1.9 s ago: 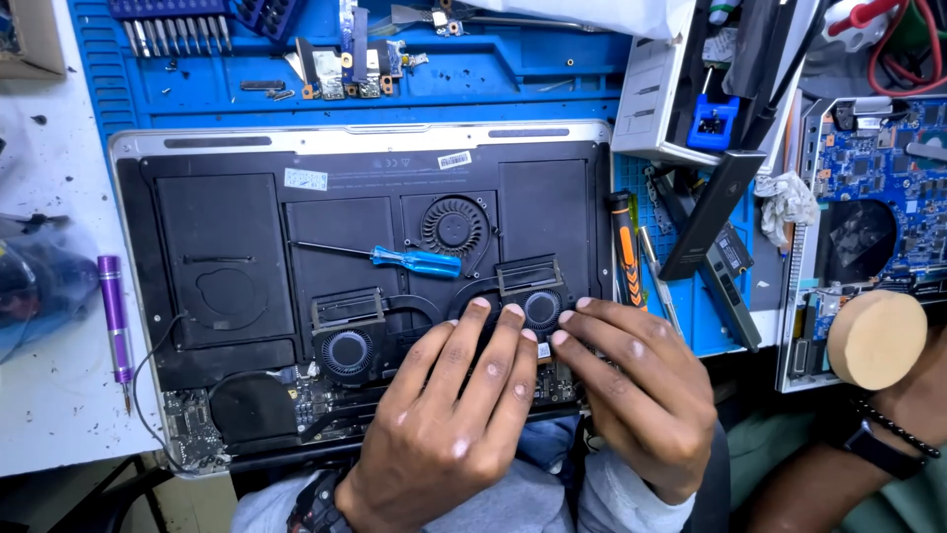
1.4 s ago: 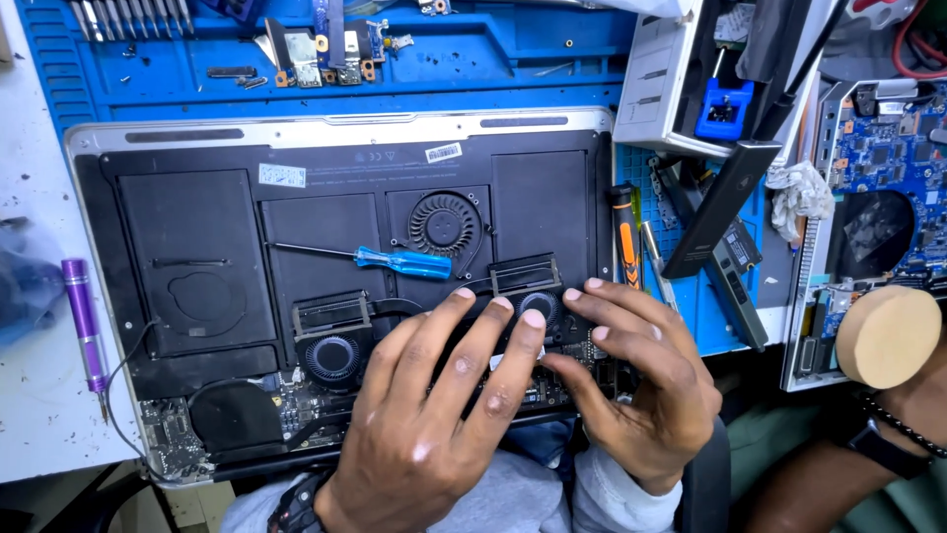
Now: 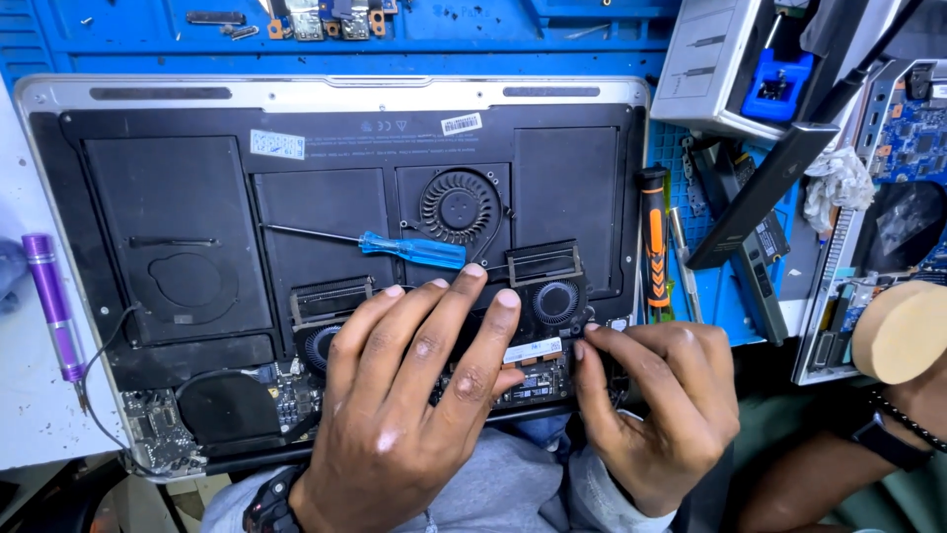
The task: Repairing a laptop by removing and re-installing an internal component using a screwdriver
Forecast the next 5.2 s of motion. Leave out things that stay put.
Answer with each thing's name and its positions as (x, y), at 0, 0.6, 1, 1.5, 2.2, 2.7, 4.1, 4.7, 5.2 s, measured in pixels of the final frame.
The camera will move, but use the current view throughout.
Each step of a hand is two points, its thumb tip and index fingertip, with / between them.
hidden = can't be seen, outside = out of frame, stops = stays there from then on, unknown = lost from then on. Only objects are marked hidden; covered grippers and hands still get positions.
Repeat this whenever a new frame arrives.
black dual-fan heatsink assembly: (441, 311) (438, 309) (439, 307) (432, 321) (425, 329) (428, 335) (447, 323) stops
left hand: (525, 363)/(512, 297) (520, 368)/(509, 297) (522, 368)/(514, 297) (433, 387)/(394, 302) (354, 375)/(350, 300) (369, 395)/(347, 319) (549, 379)/(500, 308) (507, 353)/(501, 294) (507, 349)/(500, 302)
right hand: (585, 332)/(593, 331) (579, 324)/(587, 333) (583, 323)/(591, 332) (545, 385)/(592, 311) (508, 373)/(560, 273) (515, 376)/(554, 275) (548, 361)/(561, 306) (548, 366)/(560, 304) (558, 354)/(558, 300)

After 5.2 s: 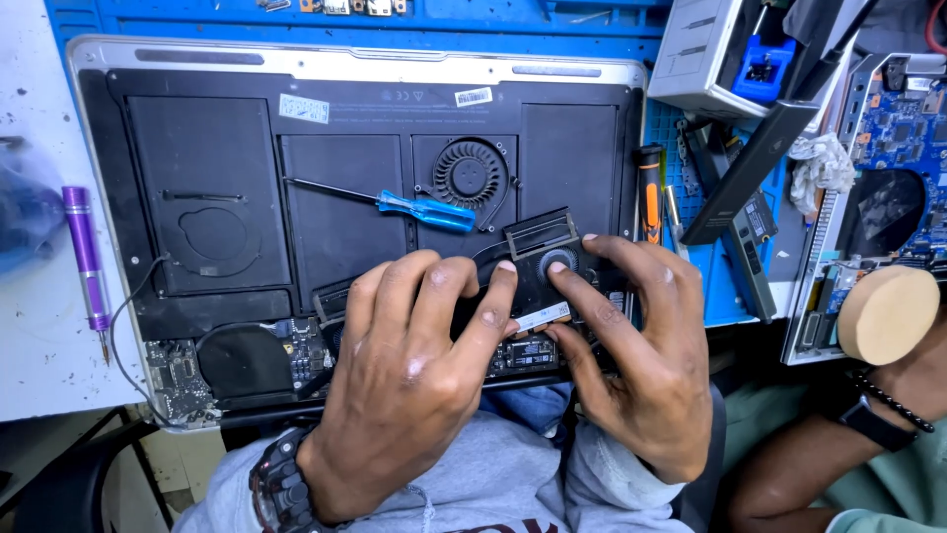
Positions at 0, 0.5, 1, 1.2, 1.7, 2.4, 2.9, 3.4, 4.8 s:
black dual-fan heatsink assembly: (451, 289) (452, 288) (447, 290) (443, 295) (435, 305) (436, 310) (429, 304) stops
orange and black screwdriver: (651, 219) (651, 219) (651, 219) (651, 219) (648, 247) outside (664, 268) (581, 175) (696, 309)
left hand: (510, 309)/(504, 266) (513, 315)/(507, 263) (509, 331)/(528, 284) (505, 327)/(524, 288) (504, 347)/(523, 302) (498, 362)/(524, 311) (503, 368)/(520, 304) (502, 355)/(514, 297) (504, 339)/(512, 300)
right hand: (557, 320)/(557, 267) (555, 322)/(559, 261) (555, 324)/(554, 263) (560, 332)/(573, 271) (640, 267)/(659, 266) (824, 488)/(925, 433) (620, 275)/(659, 222) (583, 226)/(610, 164) (776, 426)/(767, 324)

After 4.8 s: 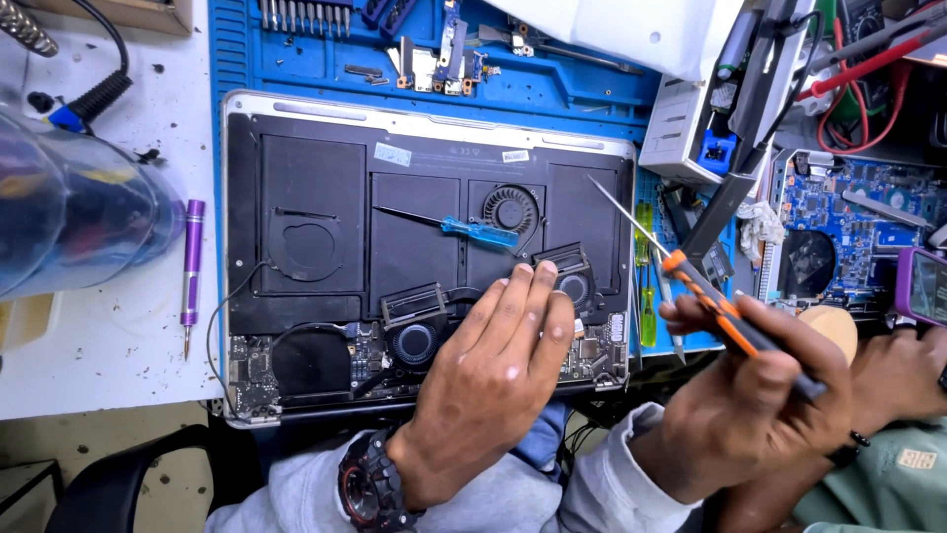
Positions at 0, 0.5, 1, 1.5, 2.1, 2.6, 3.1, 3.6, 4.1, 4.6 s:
black dual-fan heatsink assembly: (490, 302) (501, 300) (510, 300) (510, 299) (511, 298) (508, 297) (509, 298) (498, 294) (480, 292) (470, 289)
orange and black screwdriver: (707, 296) (725, 380) (719, 383) (718, 383) (719, 386) (715, 387) (712, 373) (717, 356) (736, 369) (702, 362)
left hand: (559, 329)/(563, 300) (584, 328)/(566, 307) (582, 329)/(563, 322) (578, 330)/(564, 320) (574, 324)/(564, 322) (575, 323)/(562, 321) (561, 318)/(564, 314) (571, 321)/(565, 312) (551, 307)/(552, 289) (541, 302)/(535, 287)
right hand: (776, 359)/(755, 309) (832, 408)/(769, 377) (813, 402)/(758, 380) (811, 406)/(756, 382) (816, 411)/(761, 388) (812, 411)/(764, 387) (801, 390)/(754, 372) (716, 359)/(857, 349) (730, 343)/(860, 360) (714, 360)/(850, 395)

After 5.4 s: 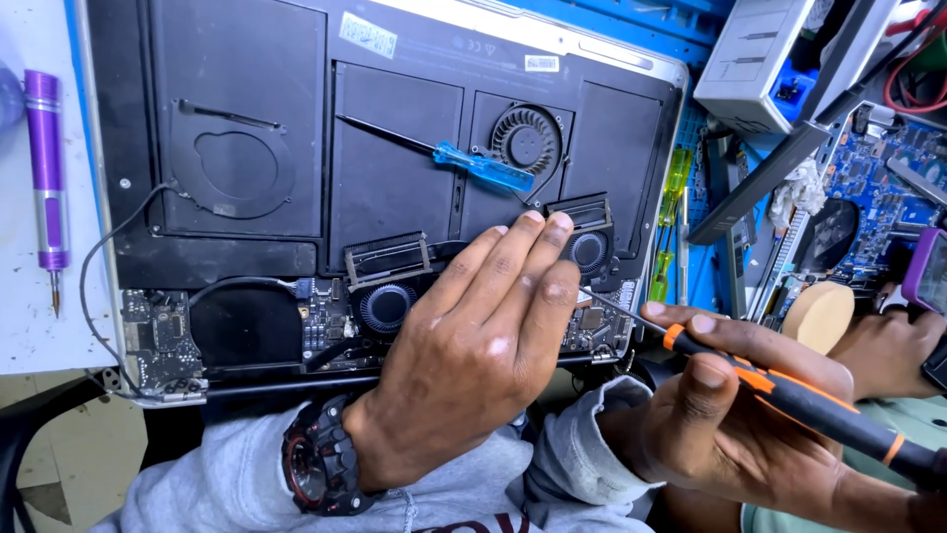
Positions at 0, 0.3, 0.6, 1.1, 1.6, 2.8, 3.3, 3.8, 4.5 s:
orange and black screwdriver: (749, 376) (743, 377) (743, 380) (753, 374) (788, 364) (740, 399) (765, 373) (777, 366) (768, 367)
left hand: (564, 282)/(566, 266) (567, 287)/(559, 288) (569, 285)/(561, 278) (570, 285)/(564, 268) (581, 288)/(567, 279) stops
right hand: (733, 352)/(927, 475) (728, 359)/(934, 490) (721, 350)/(931, 495) (737, 354)/(929, 481) (752, 351)/(919, 428) (706, 355)/(654, 346) (711, 329)/(750, 331) (740, 343)/(763, 352) (718, 330)/(759, 344)

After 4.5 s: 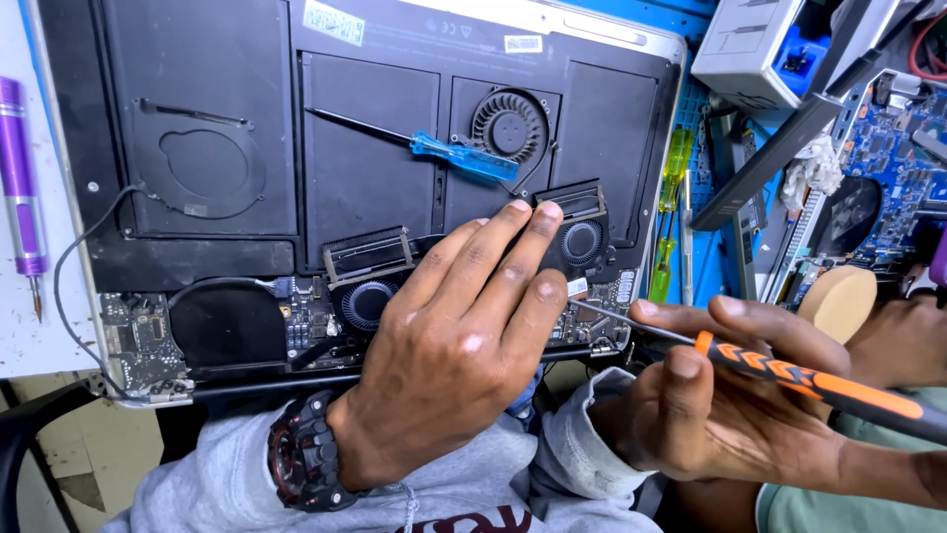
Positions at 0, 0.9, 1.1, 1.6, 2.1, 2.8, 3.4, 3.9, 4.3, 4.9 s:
orange and black screwdriver: (769, 369) (761, 358) (752, 355) (743, 344) (733, 354) (701, 351) (717, 337) (710, 351) (714, 352) (703, 353)
left hand: (556, 283)/(549, 281) (553, 279)/(552, 261) (546, 280)/(549, 258) (531, 276)/(541, 261) (536, 278)/(542, 266) (553, 277)/(553, 261) (581, 290)/(559, 262) stops
right hand: (715, 330)/(761, 343) (700, 311)/(814, 332) (688, 303)/(832, 341) (660, 290)/(710, 305) (642, 297)/(686, 305) (602, 309)/(638, 293) (661, 306)/(643, 282) (611, 318)/(621, 288) (623, 318)/(624, 287) (618, 324)/(616, 288)

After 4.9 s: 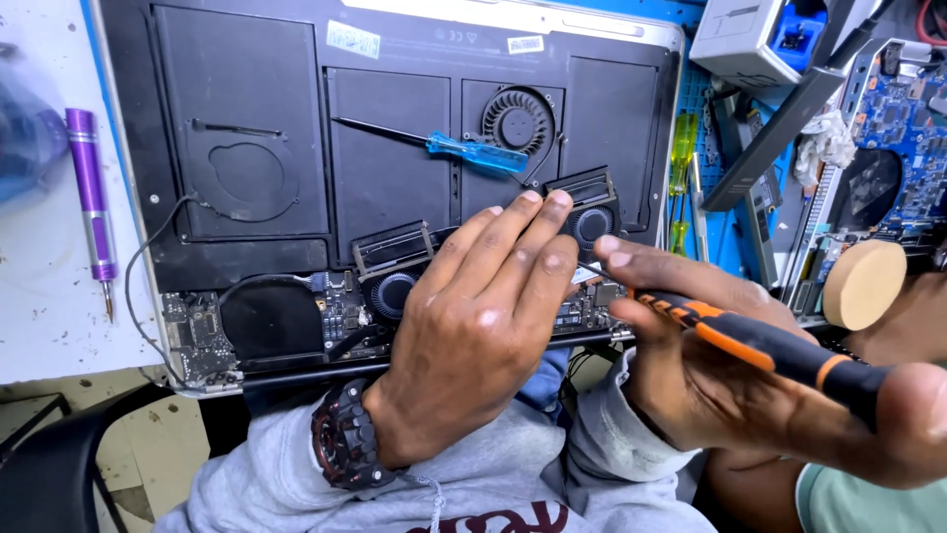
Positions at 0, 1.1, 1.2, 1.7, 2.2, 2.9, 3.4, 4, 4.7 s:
black dual-fan heatsink assembly: (490, 244) (494, 249) (495, 250) (493, 248) (498, 249) (498, 248) (505, 249) (528, 260) (548, 247)
orange and black screwdriver: (707, 323) (712, 310) (720, 315) (719, 314) (715, 315) (727, 308) (730, 304) (879, 387) (804, 309)
left hand: (579, 268)/(566, 243) (577, 269)/(574, 244) (569, 269)/(575, 242) (582, 269)/(572, 233) (592, 276)/(578, 228) (594, 279)/(579, 225) (600, 282)/(584, 224) (609, 298)/(607, 276) (629, 295)/(609, 216)
right hand: (623, 300)/(621, 268) (624, 273)/(924, 391) (592, 289)/(664, 280) (608, 299)/(650, 262) (629, 292)/(649, 269) (602, 285)/(898, 327) (657, 260)/outside (815, 342)/outside (791, 288)/outside

